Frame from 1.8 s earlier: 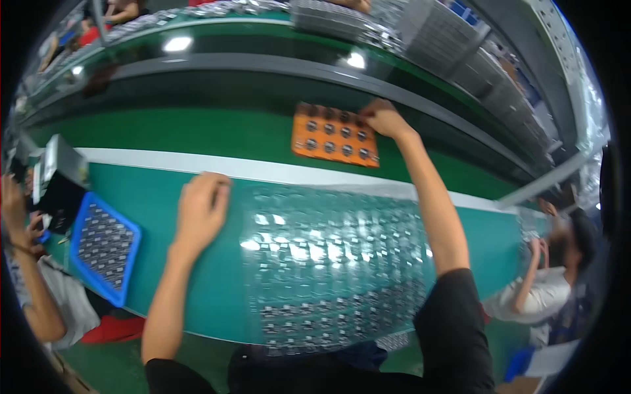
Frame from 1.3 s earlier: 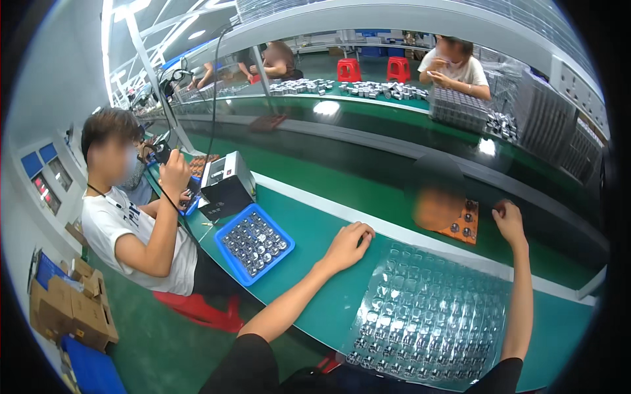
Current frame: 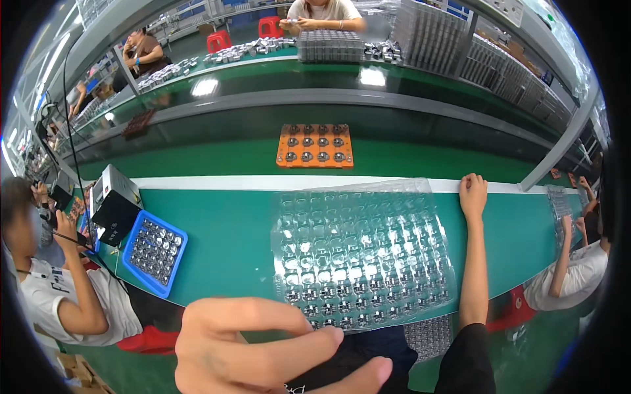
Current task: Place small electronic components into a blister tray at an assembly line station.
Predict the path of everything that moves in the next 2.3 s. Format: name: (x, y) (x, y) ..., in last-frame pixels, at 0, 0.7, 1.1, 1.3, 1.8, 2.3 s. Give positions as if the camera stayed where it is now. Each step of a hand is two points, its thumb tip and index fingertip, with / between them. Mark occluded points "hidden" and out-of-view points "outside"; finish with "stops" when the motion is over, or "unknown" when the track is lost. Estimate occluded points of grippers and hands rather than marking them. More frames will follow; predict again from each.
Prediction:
right hand: (464, 179)/(466, 182) (463, 182)/(464, 184) (464, 182)/(464, 185) (462, 181)/(463, 183) (461, 180)/(462, 184) (451, 176)/(452, 176)

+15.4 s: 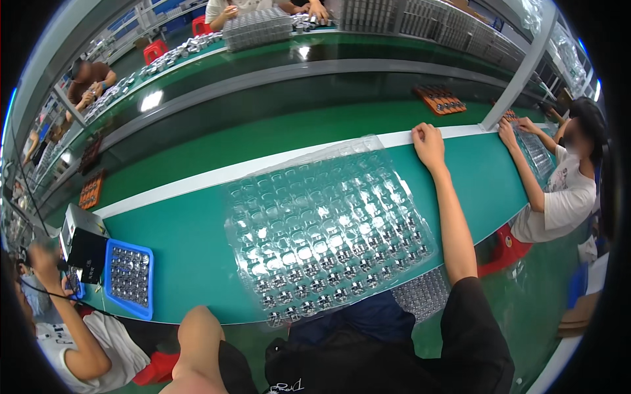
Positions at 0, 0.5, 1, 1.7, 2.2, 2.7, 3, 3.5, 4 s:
small metal electronic component: (403, 223) (403, 223) (403, 223) (399, 226) (413, 166) (409, 137) (407, 138) (409, 139) (413, 138)
small metal electronic component: (390, 230) (390, 230) (390, 230) hidden hidden (390, 97) (385, 84) (381, 86) hidden
right hand: (414, 131)/(417, 132) (413, 132)/(416, 133) (409, 136)/(411, 136) (413, 231)/(410, 222) (431, 164)/(426, 165) (421, 135)/(419, 137) stops

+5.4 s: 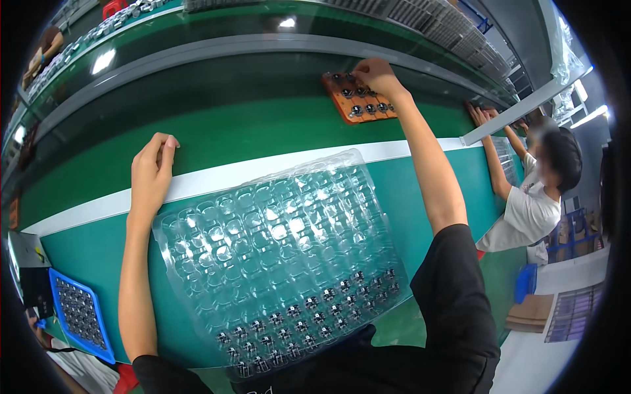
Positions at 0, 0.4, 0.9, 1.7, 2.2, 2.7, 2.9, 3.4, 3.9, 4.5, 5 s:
small metal electronic component: (351, 77) (345, 76) (310, 71) stops
small metal electronic component: (389, 274) (389, 274) (389, 274) (397, 268) (346, 76) (319, 72) (312, 72) hidden hidden hidden hidden
left hand: (172, 140)/(172, 146) (172, 141)/(171, 147) (169, 131)/(171, 136) (168, 133)/(169, 137) (170, 137)/(170, 144) (175, 137)/(174, 144) (174, 136)/(174, 144) (178, 138)/(175, 143) (167, 128)/(174, 132) (155, 126)/(165, 132) (121, 148)/(138, 156)
right hand: (355, 73)/(355, 74) (347, 73)/(348, 72) (385, 143)/(379, 140) (410, 268)/(406, 264) (349, 74)/(348, 75) (323, 66)/(324, 66) (318, 68)/(320, 67) (308, 70)/(312, 67) (402, 92)/(409, 106) (408, 128)/(414, 139) (395, 123)/(401, 126)

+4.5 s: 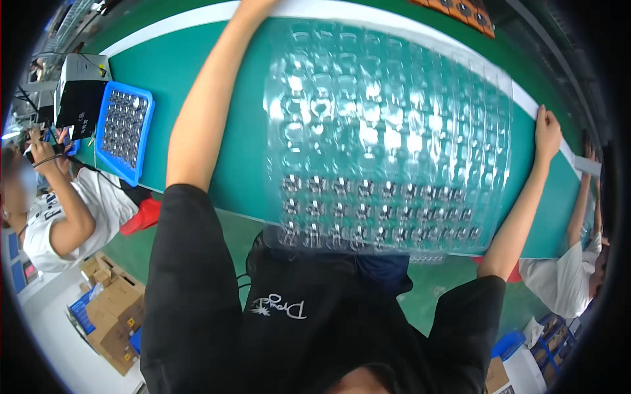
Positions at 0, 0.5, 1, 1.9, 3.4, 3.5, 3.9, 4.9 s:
right hand: (541, 105)/(540, 119) (533, 92)/(534, 99) (541, 108)/(543, 115) (532, 110)/(531, 121) (519, 102)/(514, 119) (521, 105)/(517, 121) (515, 101)/(511, 117) (527, 109)/(523, 125)

